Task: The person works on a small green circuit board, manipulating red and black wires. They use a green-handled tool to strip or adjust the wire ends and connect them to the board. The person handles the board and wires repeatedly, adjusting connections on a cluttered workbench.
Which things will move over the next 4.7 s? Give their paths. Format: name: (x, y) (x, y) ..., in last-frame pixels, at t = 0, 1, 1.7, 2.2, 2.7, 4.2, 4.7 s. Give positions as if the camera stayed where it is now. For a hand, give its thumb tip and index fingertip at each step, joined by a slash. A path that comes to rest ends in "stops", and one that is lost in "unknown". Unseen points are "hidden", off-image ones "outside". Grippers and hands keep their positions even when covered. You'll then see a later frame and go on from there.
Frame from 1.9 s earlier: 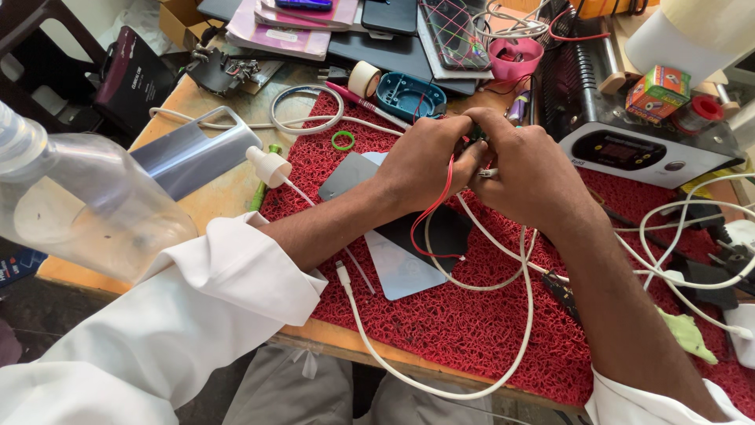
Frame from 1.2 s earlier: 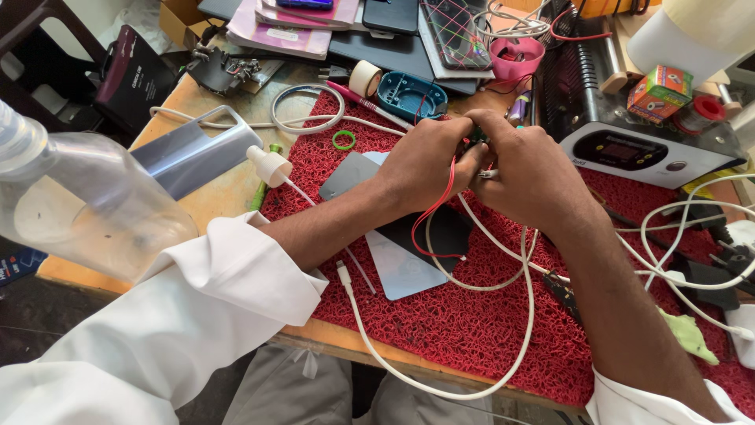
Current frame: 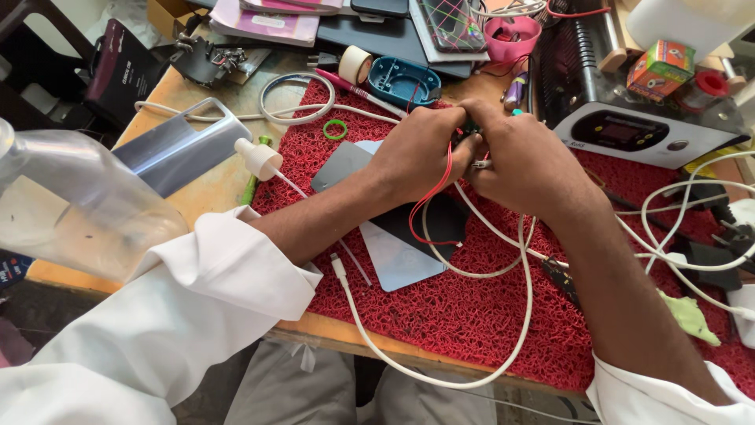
small green circuit board with red and black wires: (471, 128) (484, 88) (483, 99) (482, 100) (483, 99) (474, 111) (475, 112)
left hand: (474, 141)/(465, 135) (467, 103)/(488, 82) (460, 114)/(488, 100) (462, 114)/(492, 103) (463, 113)/(492, 104) (464, 125)/(470, 125) (465, 126)/(472, 124)
right hand: (483, 170)/(470, 107) (483, 105)/(491, 67) (486, 108)/(487, 86) (488, 111)/(487, 86) (488, 109)/(490, 87) (476, 128)/(479, 101) (477, 129)/(482, 102)

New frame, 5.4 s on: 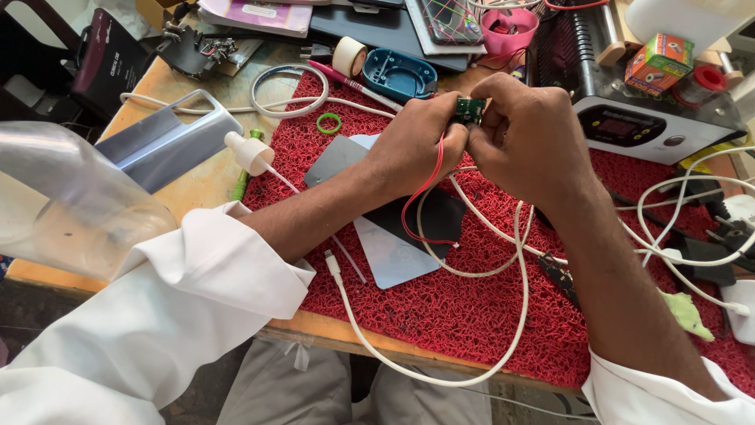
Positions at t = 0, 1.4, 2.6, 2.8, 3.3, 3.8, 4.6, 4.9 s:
left hand: (459, 126)/(467, 123) (459, 133)/(458, 137) (462, 116)/(468, 106) (462, 117)/(468, 113) (460, 127)/(459, 126) (459, 123)/(465, 119) (459, 124)/(467, 121) (460, 130)/(463, 127)
right hand: (471, 129)/(476, 105) (476, 135)/(476, 108) (474, 115)/(476, 85) (473, 116)/(478, 87) (477, 126)/(476, 100) (473, 122)/(478, 98) (473, 123)/(476, 98) (475, 128)/(475, 105)

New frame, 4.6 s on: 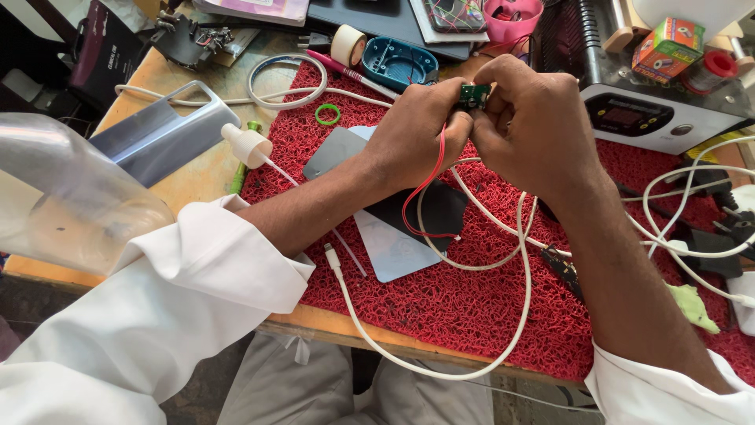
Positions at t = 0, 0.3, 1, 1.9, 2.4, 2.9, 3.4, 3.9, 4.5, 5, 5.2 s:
small green circuit board with red and black wires: (474, 97) (472, 102) (469, 114) (470, 116) (469, 118) (469, 119) (468, 119) (468, 115) (483, 75) (481, 73) (483, 79)
left hand: (462, 114)/(470, 111) (463, 120)/(466, 117) (463, 128)/(457, 130) (465, 130)/(460, 133) (462, 132)/(460, 131) (461, 136)/(461, 129) (460, 137)/(462, 128) (462, 133)/(464, 127) (472, 88)/(483, 58) (472, 80)/(480, 61) (481, 86)/(483, 62)
right hand: (476, 113)/(480, 87) (479, 118)/(478, 94) (475, 134)/(479, 105) (476, 136)/(479, 104) (474, 140)/(477, 103) (474, 141)/(476, 107) (476, 142)/(476, 106) (474, 136)/(477, 103) (490, 82)/(496, 65) (476, 77)/(493, 69) (489, 79)/(500, 74)

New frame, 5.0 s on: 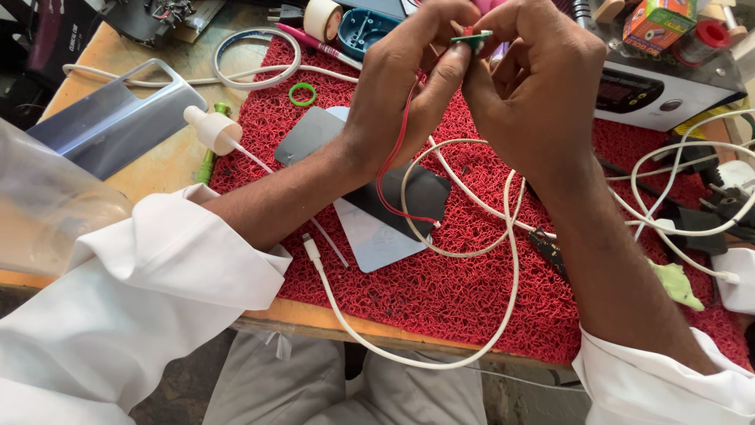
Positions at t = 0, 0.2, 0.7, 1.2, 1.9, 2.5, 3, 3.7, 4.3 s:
small green circuit board with red and black wires: (472, 39) (474, 47) (474, 51) (481, 61) (477, 68) (461, 95) (457, 104) (458, 122) (458, 125)
left hand: (462, 48)/(471, 26) (471, 54)/(474, 27) (476, 60)/(470, 31) (478, 57)/(467, 34) (468, 54)/(469, 37) (444, 66)/(448, 55) (441, 70)/(440, 60) (444, 97)/(442, 81) (442, 101)/(441, 84)
right hand: (467, 44)/(485, 34) (481, 47)/(493, 41) (481, 54)/(487, 44) (468, 60)/(476, 46) (469, 79)/(479, 56) (453, 95)/(468, 72) (451, 107)/(455, 70) (451, 136)/(443, 99) (449, 138)/(447, 103)

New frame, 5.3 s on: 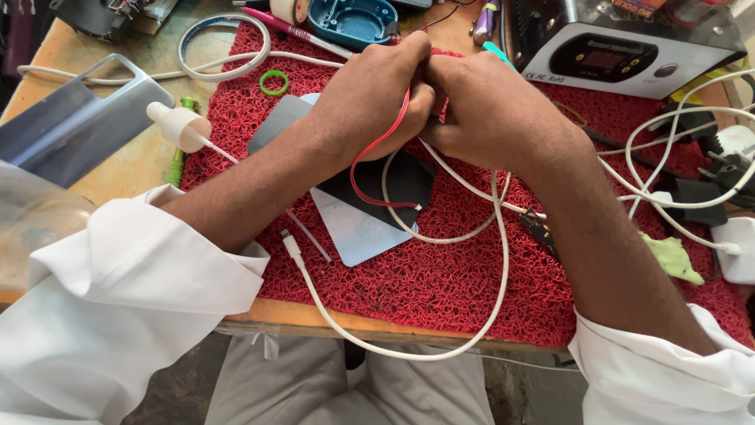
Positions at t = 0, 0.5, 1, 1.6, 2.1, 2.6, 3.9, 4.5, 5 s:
small green circuit board with red and black wires: (439, 109) (437, 109) (438, 109) (437, 112) (439, 115) hidden (425, 11) outside (419, 45)
left hand: (419, 85)/(413, 70) (419, 83)/(414, 70) (420, 86)/(414, 69) (420, 86)/(412, 70) (424, 88)/(416, 70) (422, 92)/(440, 59) (403, 18)/outside (408, 3)/outside (415, 26)/(391, 25)
right hand: (432, 125)/(425, 87) (431, 126)/(430, 92) (430, 125)/(426, 93) (433, 126)/(425, 93) (439, 126)/(423, 92) (435, 136)/(431, 106) (430, 38)/(434, 8) (426, 19)/outside outside/(417, 3)

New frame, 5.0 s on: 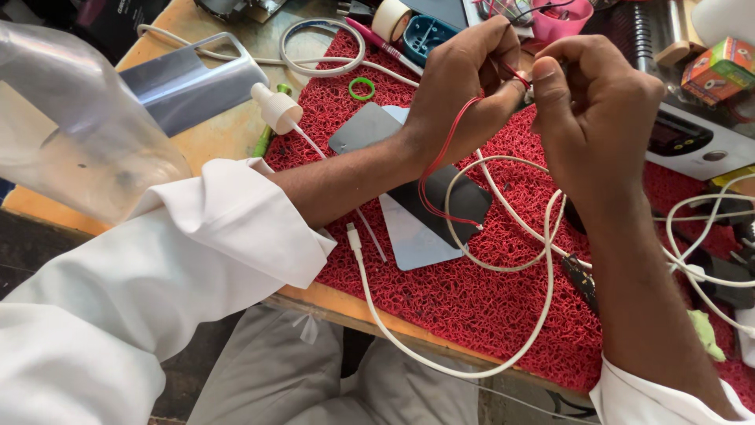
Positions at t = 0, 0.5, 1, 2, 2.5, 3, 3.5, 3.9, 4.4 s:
small green circuit board with red and black wires: (531, 90) (528, 89) (556, 55) (584, 46) (566, 72) (550, 56) (541, 68) (547, 62) (535, 67)
left hand: (526, 73)/(505, 69) (519, 62)/(500, 59) (517, 54)/(505, 46) (536, 185)/(559, 182) (540, 86)/(536, 60) (527, 64)/(522, 52) (526, 89)/(514, 69) (545, 94)/(529, 75) (534, 91)/(530, 43)
right hand: (543, 53)/(541, 56) (539, 62)/(531, 61) (591, 48)/(585, 47) (622, 42)/(620, 34) (610, 77)/(605, 61) (567, 68)/(562, 46) (558, 71)/(563, 37) (555, 70)/(565, 42) (544, 83)/(544, 51)

